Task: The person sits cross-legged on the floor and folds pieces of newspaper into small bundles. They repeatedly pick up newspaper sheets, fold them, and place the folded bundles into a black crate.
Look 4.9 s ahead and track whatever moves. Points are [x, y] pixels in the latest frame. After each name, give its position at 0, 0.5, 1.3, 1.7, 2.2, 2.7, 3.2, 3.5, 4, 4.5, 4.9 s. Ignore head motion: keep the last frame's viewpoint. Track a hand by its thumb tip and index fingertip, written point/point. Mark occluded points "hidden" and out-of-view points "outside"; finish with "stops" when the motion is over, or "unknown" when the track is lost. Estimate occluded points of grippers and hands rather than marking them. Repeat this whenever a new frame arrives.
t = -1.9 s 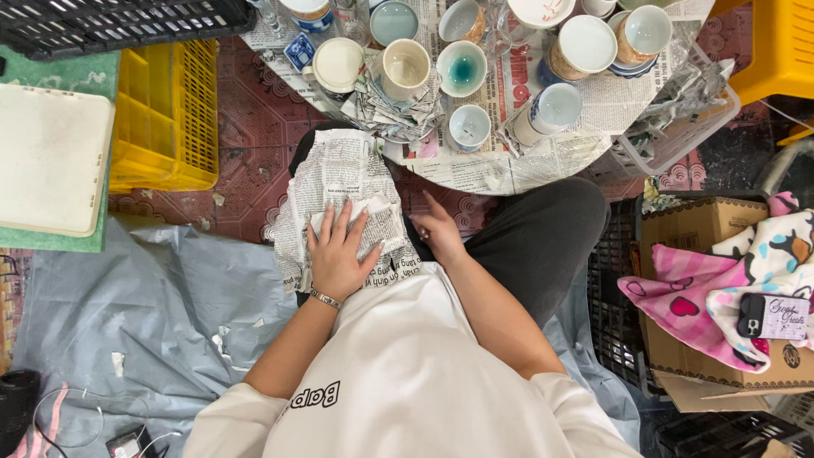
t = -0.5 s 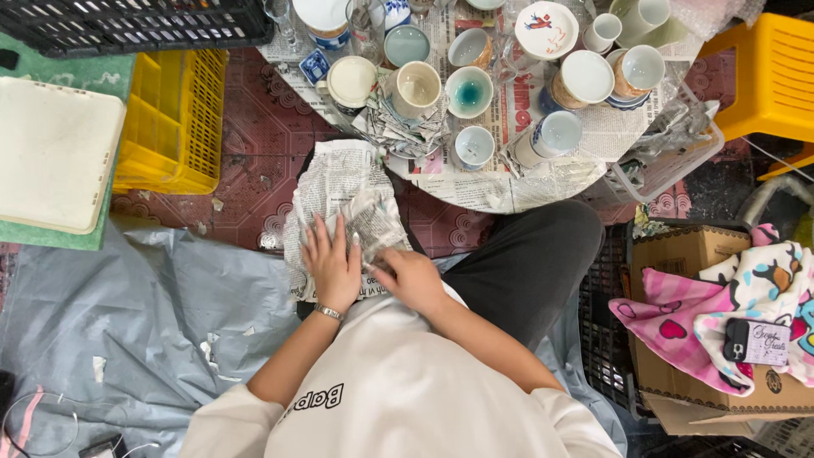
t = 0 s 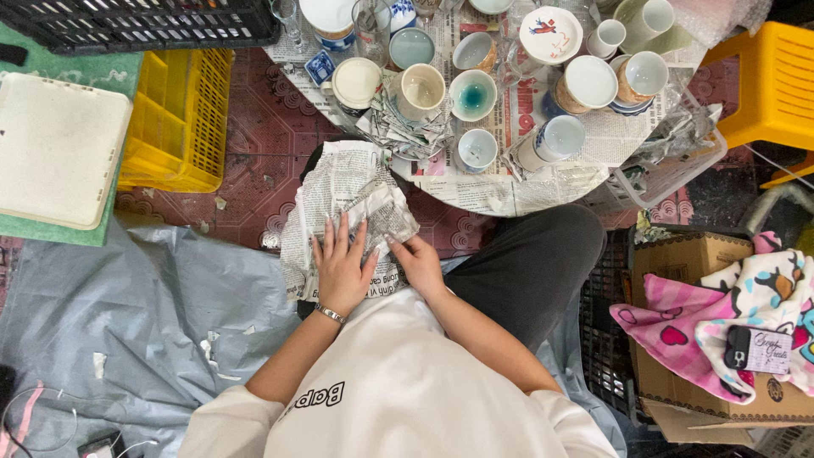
newspaper sheet with green picture: [341, 193] [341, 192] [347, 192] [348, 190] [352, 188] [355, 204] [363, 209] [362, 210] [378, 206] [364, 213] [362, 247]
small folded newspaper piece: [382, 216] [386, 218] [367, 239] [366, 242] [380, 239] [374, 251] [369, 249] [368, 249] [366, 231] [358, 235] [363, 250]
left hand: [375, 254]/[363, 221] [380, 257]/[371, 225] [378, 263]/[358, 222] [380, 265]/[361, 223] [384, 269]/[355, 220] [374, 263]/[348, 209] [361, 248]/[363, 240] [360, 245]/[363, 237] [351, 225]/[355, 219] [351, 228]/[358, 222] [358, 242]/[365, 233]
right hand: [391, 243]/[388, 236] [410, 223]/[400, 230] [397, 258]/[374, 232] [381, 276]/[371, 236] [397, 244]/[399, 232] [402, 260]/[402, 252] [417, 236]/[420, 229] [409, 248]/[419, 225] [420, 272]/[430, 226] [393, 244]/[401, 206] [404, 237]/[387, 204]

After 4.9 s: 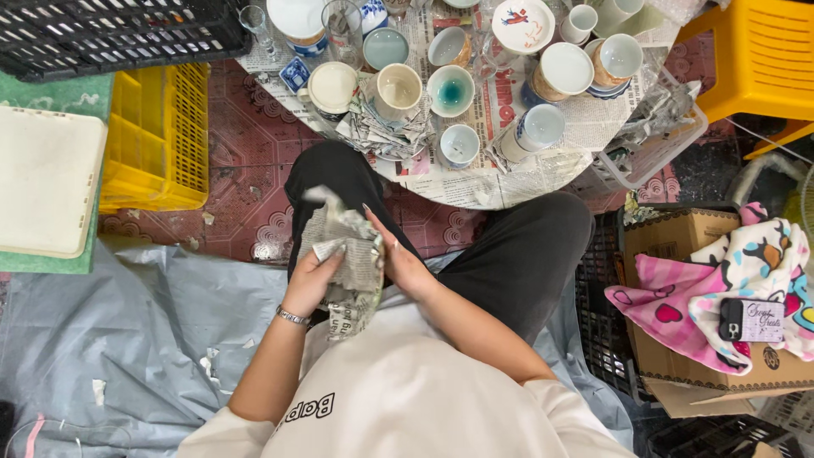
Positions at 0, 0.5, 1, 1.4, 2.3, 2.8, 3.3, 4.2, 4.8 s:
newspaper sheet with green picture: [346, 258] [377, 246] [363, 248] [374, 225] [349, 223] [372, 225] [384, 223] [409, 227] [397, 225]
small folded newspaper piece: [348, 261] [354, 263] [371, 285] [368, 279] [373, 273] [372, 284] [376, 268] [398, 287] [391, 282]
left hand: [342, 253]/[349, 244] [347, 254]/[356, 245] [354, 266]/[368, 248] [354, 265]/[373, 241] [359, 264]/[366, 256] [361, 275]/[370, 269] [365, 273]/[364, 257] [383, 285]/[387, 271] [374, 274]/[381, 263]
right hand: [386, 245]/[367, 213] [393, 243]/[392, 207] [371, 267]/[356, 244] [407, 230]/[394, 221] [383, 245]/[361, 244] [405, 223]/[399, 207] [427, 220]/[416, 209] [446, 213]/[424, 204] [423, 220]/[406, 219]

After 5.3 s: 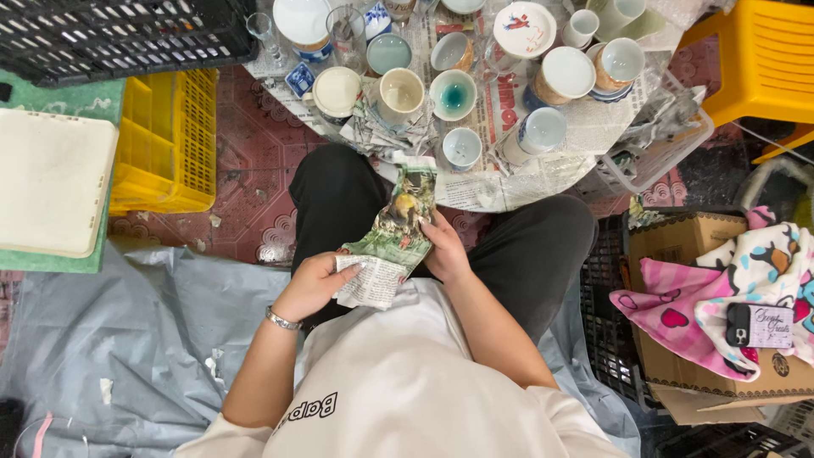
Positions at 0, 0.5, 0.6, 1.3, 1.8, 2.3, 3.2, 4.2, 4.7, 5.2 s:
newspaper sheet with green picture: [401, 223] [380, 236] [377, 235] [364, 204] [402, 209] [368, 155] outside outside stops
small folded newspaper piece: [370, 281] [336, 268] [333, 270] [395, 237] [442, 229] [430, 224] [439, 220] [426, 238] [436, 218] [435, 80]
left hand: [356, 267]/[362, 262] [323, 259]/[327, 255] [320, 260]/[324, 255] [380, 241]/[373, 208] [401, 256]/[398, 182] [342, 185]/[363, 168] outside outside [412, 110]/[418, 40] [413, 115]/[398, 56]
right hand: [427, 222]/[416, 203] [416, 230]/[405, 225] [414, 230]/[405, 222] [407, 261]/[394, 230] [447, 219]/[417, 210] [449, 211]/[422, 202] [460, 210]/[444, 200] [448, 232]/[435, 226] [454, 215]/[452, 203] [452, 86]/[444, 76]

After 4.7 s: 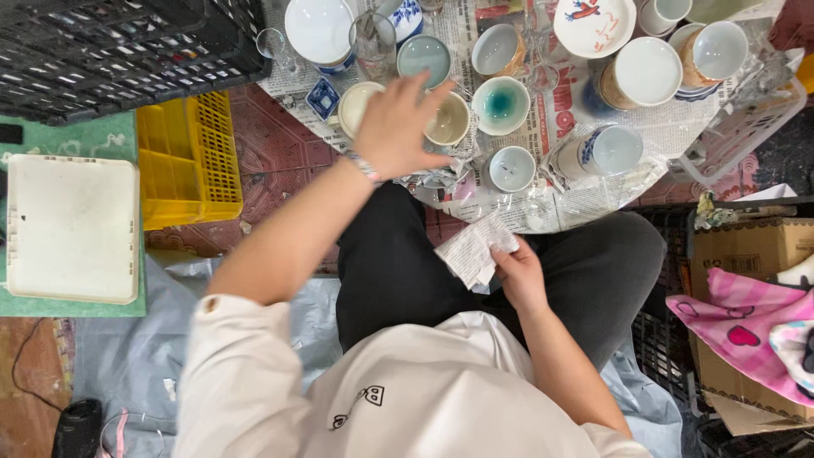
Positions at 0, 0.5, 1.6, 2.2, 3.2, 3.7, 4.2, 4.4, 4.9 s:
small folded newspaper piece: [477, 251] [472, 104] [457, 117] stops
cream ceramic cup: [445, 120] [427, 133] [417, 132] [433, 112] [436, 112] [416, 96] stops
left hand: [448, 157]/[451, 76] [447, 153]/[426, 90] [431, 154]/[412, 91] [445, 138]/[442, 79] [455, 141]/[440, 69] [457, 160]/[431, 120] [416, 123]/[389, 98] [415, 121]/[391, 100] [413, 127]/[391, 107]
right hand: [498, 248]/[494, 232] [494, 112]/[482, 96] [520, 200]/[515, 184] [529, 208]/[524, 198] [537, 212]/[533, 202] [563, 213]/[559, 200] outside outside outside

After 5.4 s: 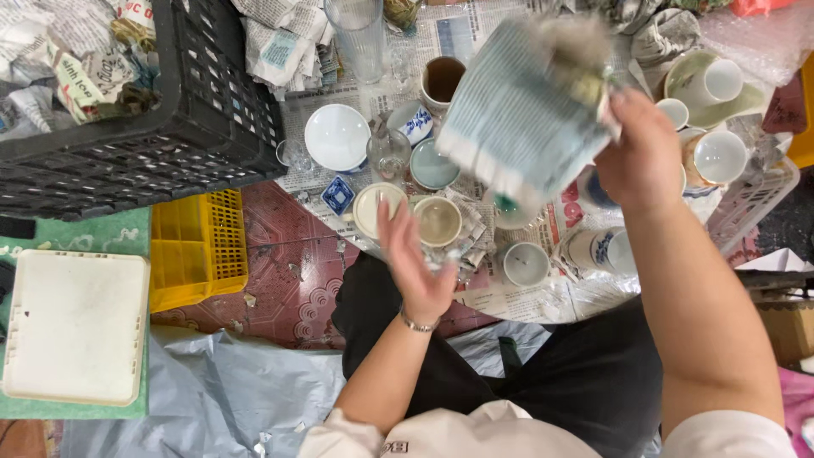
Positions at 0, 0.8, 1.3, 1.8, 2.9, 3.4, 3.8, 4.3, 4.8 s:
newspaper sheet with pale blue panel: [528, 112] [212, 188] [142, 69] hidden [55, 72] [55, 72] hidden hidden hidden
newspaper wrapper with red lettering: [402, 13] [402, 13] [402, 13] [402, 13] [399, 6] [467, 22] [534, 348] [533, 412] [556, 447]
blue ceramic mug: hidden hidden hidden hidden hidden hidden hidden [504, 417] [542, 444]
left hand: [452, 252]/[399, 213] [254, 173]/[219, 152] [164, 97]/[139, 67] [147, 81]/[103, 50] [310, 211]/[322, 195] [309, 207]/[321, 195] [498, 390]/[488, 311] [524, 436]/[522, 392] outside/[554, 433]
right hand: [624, 102]/[593, 96] [499, 320]/[459, 302] [519, 378]/[497, 341] [527, 353]/[507, 311] [406, 41]/[409, 19] [477, 66]/[487, 56] [547, 382]/[547, 366] outside/[598, 414] [570, 431]/[566, 403]

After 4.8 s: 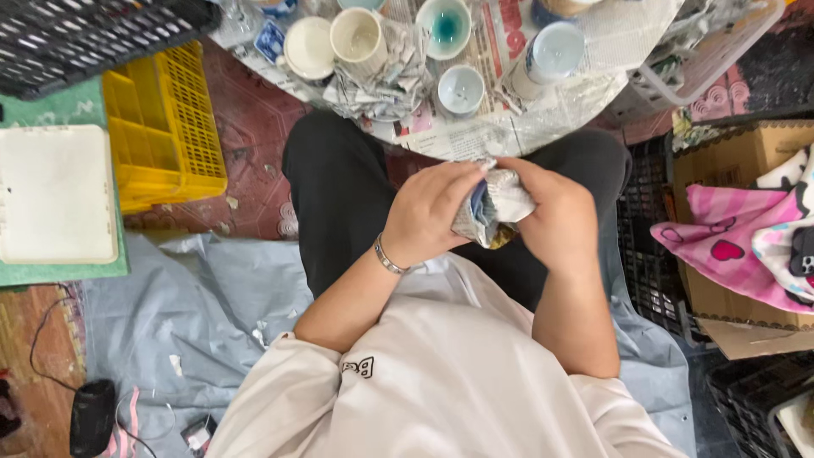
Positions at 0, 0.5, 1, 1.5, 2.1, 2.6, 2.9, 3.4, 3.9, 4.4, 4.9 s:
newspaper wrapper with red lettering: [493, 206] [487, 180] [466, 144] [455, 138] [465, 165] [513, 157] [508, 139] [512, 140] [508, 142] [564, 185] [568, 241]
blue ceramic mug: [480, 204] [483, 193] [486, 184] [488, 176] [464, 207] [499, 62] outside outside outside hidden hidden
left hand: [482, 230]/[482, 170] [474, 234]/[464, 164] [438, 182]/[437, 152] [416, 162]/[423, 146] [466, 235]/[455, 205] [484, 92]/[459, 87] outside outside outside [541, 183]/[564, 151] [535, 280]/[574, 246]
right hand: [510, 195]/[503, 160] [534, 184]/[530, 157] [450, 239]/[484, 157] [496, 205]/[494, 161] [472, 232]/[482, 171] [539, 177]/[532, 169] [541, 190]/[534, 162] [535, 190]/[533, 164] [536, 190]/[536, 166] [568, 205]/[581, 172] [598, 241]/[621, 219]

